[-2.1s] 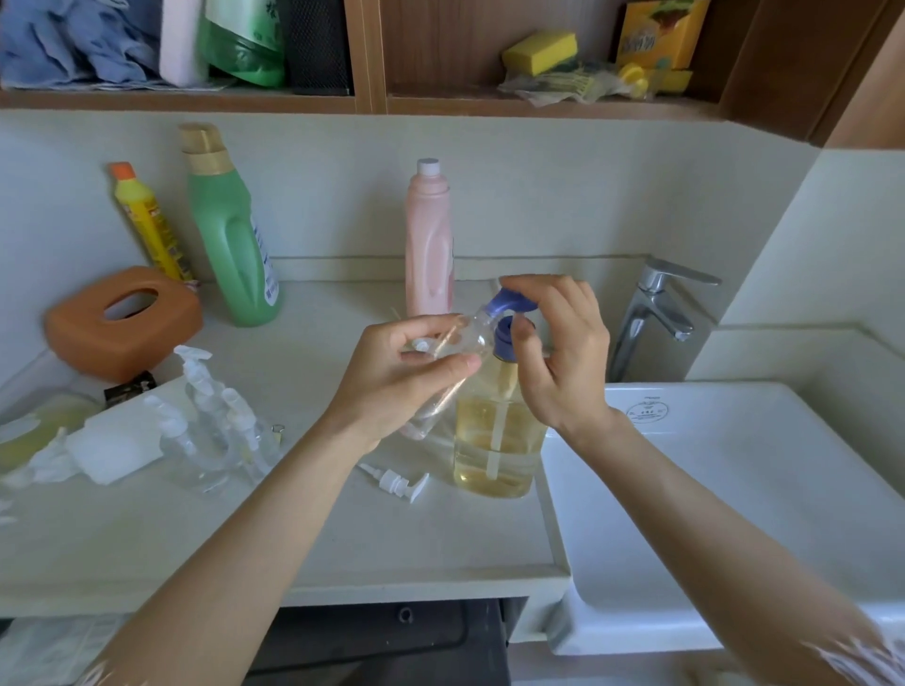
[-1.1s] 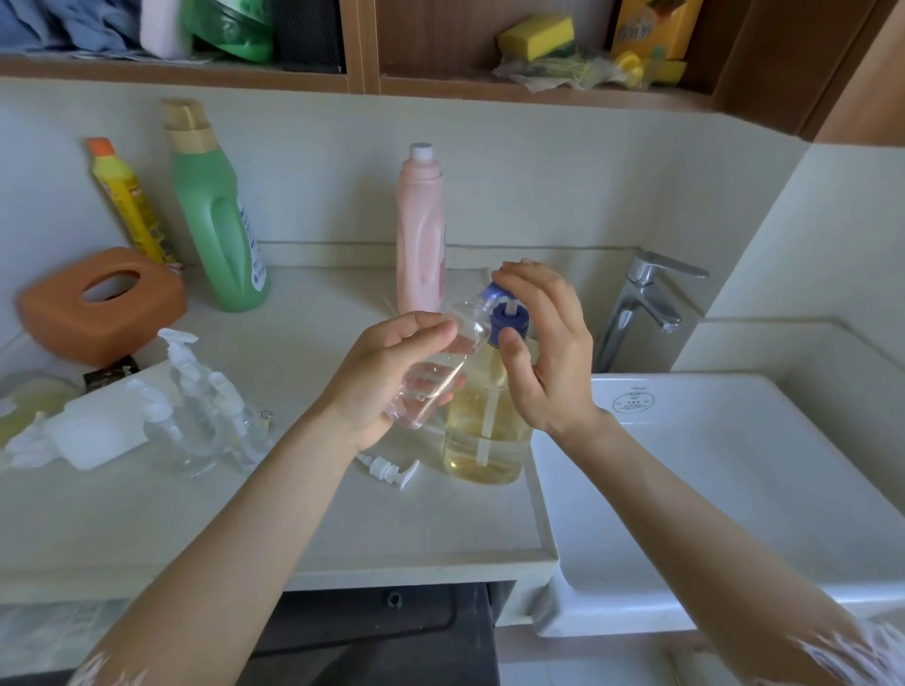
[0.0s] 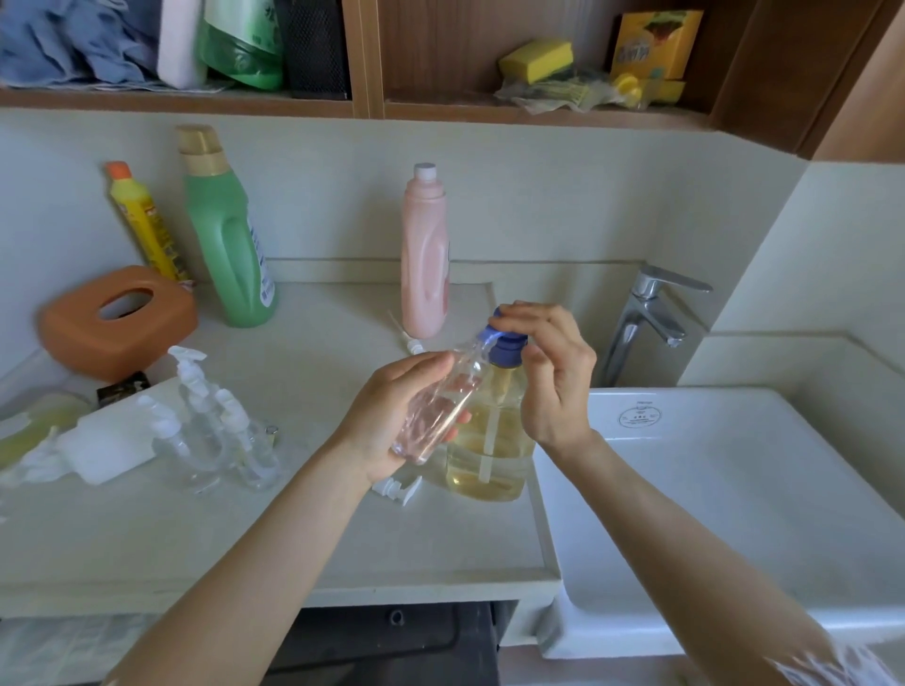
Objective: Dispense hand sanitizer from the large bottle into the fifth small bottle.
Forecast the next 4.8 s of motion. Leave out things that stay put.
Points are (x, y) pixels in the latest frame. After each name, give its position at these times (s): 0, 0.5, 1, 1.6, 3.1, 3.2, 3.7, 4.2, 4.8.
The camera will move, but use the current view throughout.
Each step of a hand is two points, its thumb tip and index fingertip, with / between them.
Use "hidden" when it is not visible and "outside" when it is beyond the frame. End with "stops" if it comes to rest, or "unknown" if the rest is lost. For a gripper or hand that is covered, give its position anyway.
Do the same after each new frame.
left hand: (456, 362)/(473, 371) (453, 344)/(477, 352) (450, 360)/(472, 367) (460, 342)/(481, 352) (453, 338)/(480, 347) (457, 337)/(481, 349) (451, 347)/(475, 361) (458, 341)/(481, 354) (457, 343)/(479, 351)
right hand: (539, 333)/(495, 320) (542, 301)/(493, 299) (528, 347)/(489, 322) (529, 321)/(499, 306) (534, 306)/(503, 298) (519, 321)/(500, 298) (524, 343)/(498, 322) (523, 321)/(503, 300) (532, 303)/(499, 298)

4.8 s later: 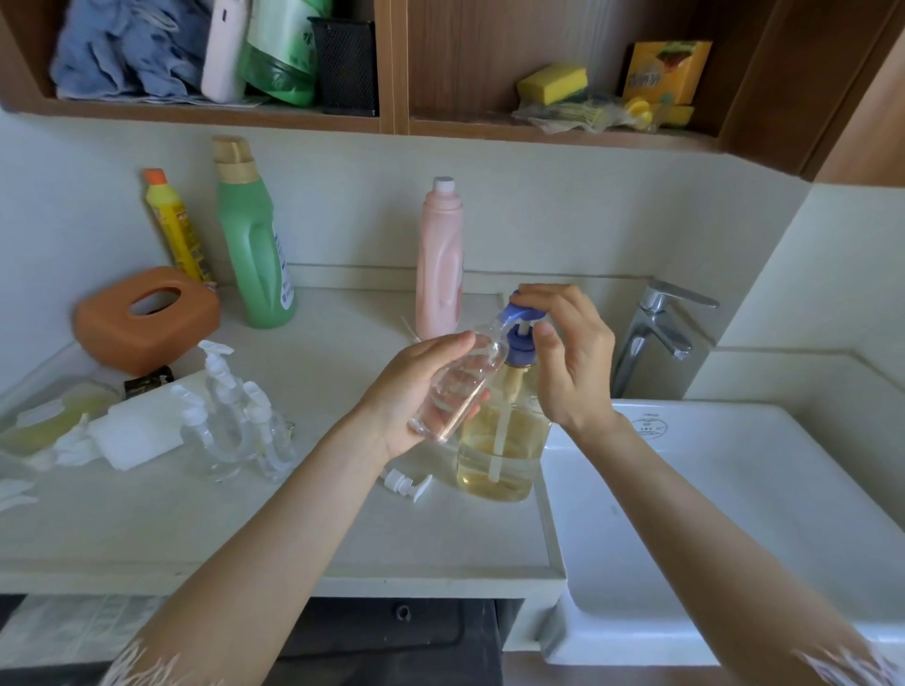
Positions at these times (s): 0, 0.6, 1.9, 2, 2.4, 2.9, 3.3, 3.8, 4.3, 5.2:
small clear plastic bottle: (461, 385) (461, 400) (460, 384) (461, 384) (455, 397) (427, 375) (391, 339) (412, 351) (451, 389) (463, 407)
left hand: (474, 341)/(494, 351) (486, 353)/(498, 368) (480, 350)/(489, 352) (470, 346)/(487, 350) (467, 354)/(489, 365) (462, 373)/(461, 339) (406, 329)/(406, 274) (417, 342)/(422, 298) (471, 364)/(481, 328) (495, 372)/(485, 361)
right hand: (546, 305)/(514, 302) (537, 336)/(505, 325) (546, 312)/(513, 301) (540, 313)/(512, 300) (493, 343)/(504, 325) (523, 320)/(507, 309) (517, 323)/(500, 311) (520, 323)/(498, 307) (524, 325)/(500, 304) (528, 325)/(501, 326)

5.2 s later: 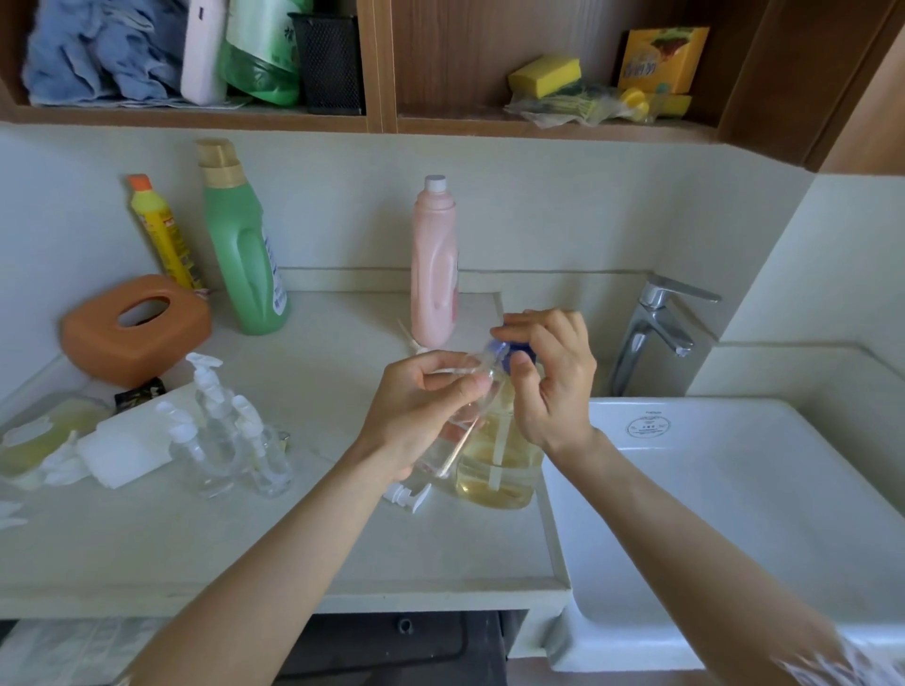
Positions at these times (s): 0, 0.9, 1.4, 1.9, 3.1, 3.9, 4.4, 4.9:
small clear plastic bottle: (458, 417) (457, 411) (460, 392) (458, 396) (454, 391) (459, 393) (456, 405) (462, 399)
left hand: (490, 380)/(480, 368) (480, 379)/(474, 371) (475, 350)/(485, 349) (471, 357)/(483, 354) (471, 362)/(479, 350) (482, 369)/(479, 340) (487, 379)/(477, 347) (481, 355)/(488, 343)
right hand: (523, 331)/(496, 332) (537, 350)/(503, 327) (521, 338)/(508, 315) (536, 326)/(508, 319) (539, 317)/(512, 306) (541, 305)/(508, 309) (533, 337)/(505, 328) (539, 309)/(506, 305)

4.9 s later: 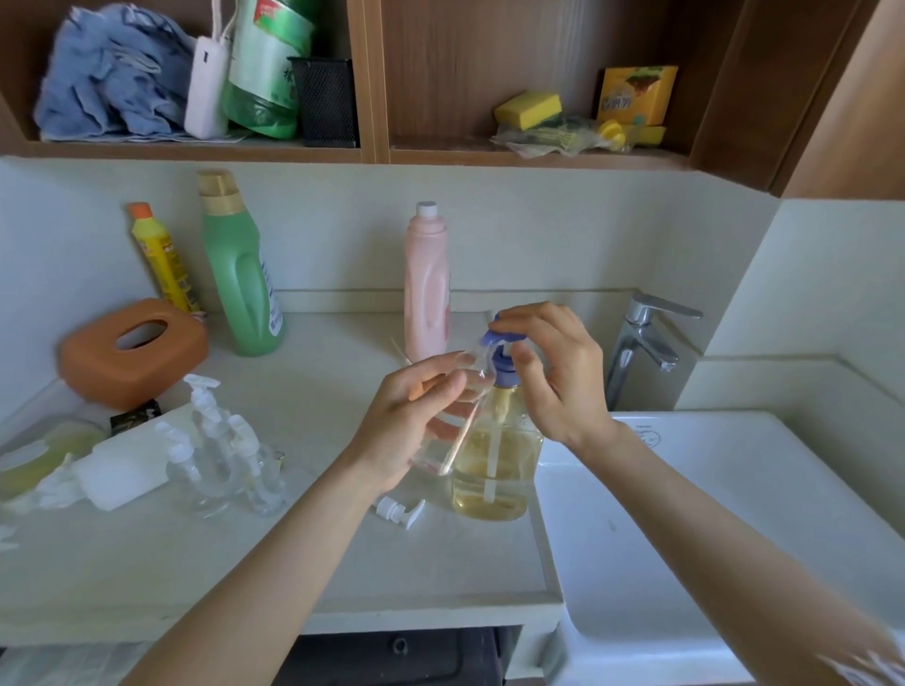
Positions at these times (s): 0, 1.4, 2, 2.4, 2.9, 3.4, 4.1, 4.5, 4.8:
small clear plastic bottle: (454, 416) (416, 372) (426, 301) (431, 268) (417, 375) (448, 415) (443, 416) (445, 395) (442, 408)
left hand: (470, 373)/(478, 362) (428, 357)/(438, 301) (428, 237)/(472, 215) (447, 238)/(478, 212) (439, 355)/(449, 337) (478, 409)/(481, 375) (465, 402)/(465, 380) (474, 407)/(455, 392) (468, 411)/(453, 397)
right hand: (524, 330)/(494, 327) (518, 349)/(494, 332) (451, 306)/(405, 308) (414, 332)/(419, 277) (522, 326)/(495, 305) (512, 332)/(498, 321) (517, 351)/(490, 343) (517, 341)/(499, 321) (520, 345)/(494, 340)

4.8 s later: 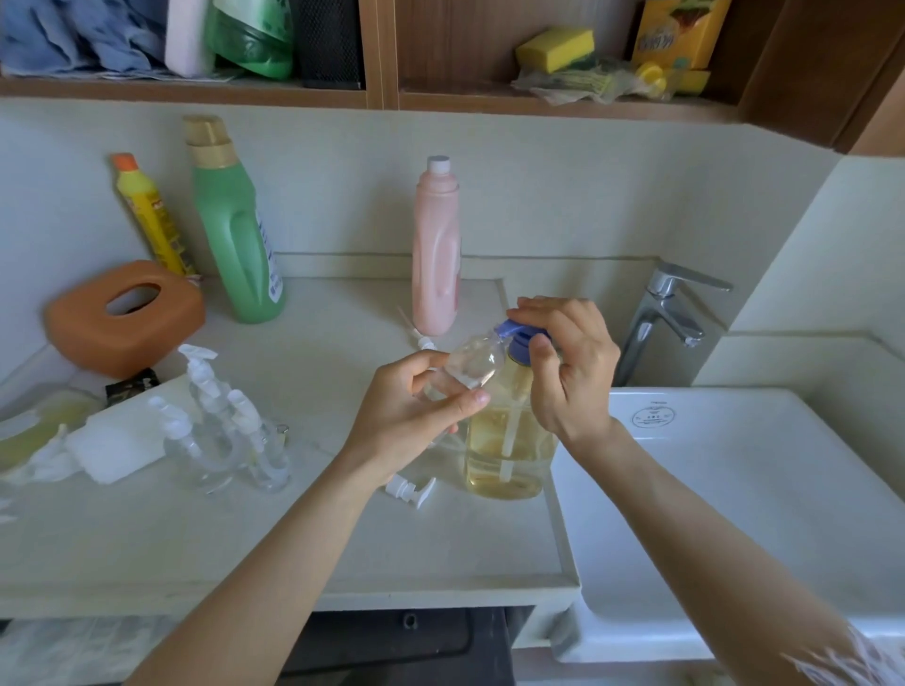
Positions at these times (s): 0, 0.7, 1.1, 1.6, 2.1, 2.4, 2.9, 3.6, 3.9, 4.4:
small clear plastic bottle: (458, 386) (462, 370) (457, 384) (464, 370) (454, 368) (460, 365) (458, 372) (458, 383) (461, 371) (466, 366)
left hand: (487, 391)/(470, 375) (491, 377)/(484, 363) (490, 381)/(483, 369) (492, 371)/(491, 361) (490, 369)/(484, 357) (491, 370)/(482, 350) (486, 379)/(474, 359) (492, 392)/(477, 367) (495, 381)/(477, 359) (495, 385)/(466, 348)
right hand: (549, 319)/(517, 312) (535, 332)/(522, 302) (531, 331)/(513, 315) (528, 331)/(517, 309) (534, 325)/(508, 307) (542, 319)/(516, 301) (545, 316)/(508, 309) (533, 332)/(508, 324) (552, 305)/(513, 303) (547, 317)/(516, 313)

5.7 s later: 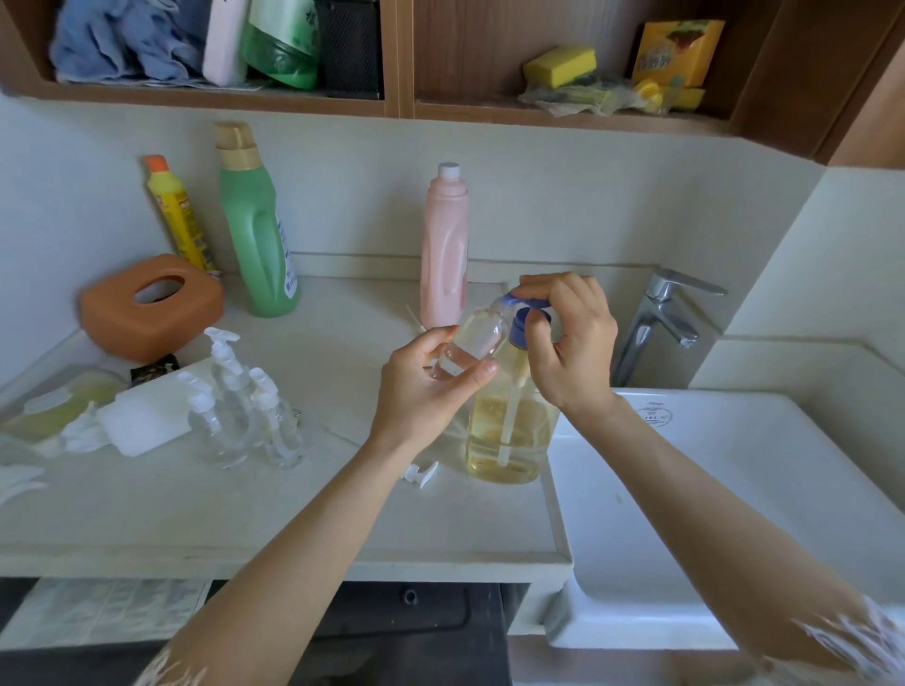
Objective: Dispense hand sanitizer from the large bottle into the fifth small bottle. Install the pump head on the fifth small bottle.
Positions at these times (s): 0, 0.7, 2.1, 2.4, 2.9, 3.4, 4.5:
small clear plastic bottle: (467, 351) (421, 358) (331, 483) (332, 487) (327, 492) (339, 491) (340, 480)
small white pump head with tube: (413, 472) (413, 472) (396, 384) (329, 429) (332, 440) (331, 441) (338, 424)
left hand: (495, 362)/(480, 335) (432, 363)/(439, 336) (355, 456)/(352, 428) (359, 456)/(359, 442) (359, 461)/(357, 444) (365, 467)/(360, 443) (367, 464)/(349, 429)
right hand: (545, 312)/(515, 299) (517, 340)/(496, 311) (384, 394)/(378, 371) (332, 438)/(312, 427) (319, 462)/(339, 434) (313, 454)/(352, 421) (315, 428)/(345, 412)

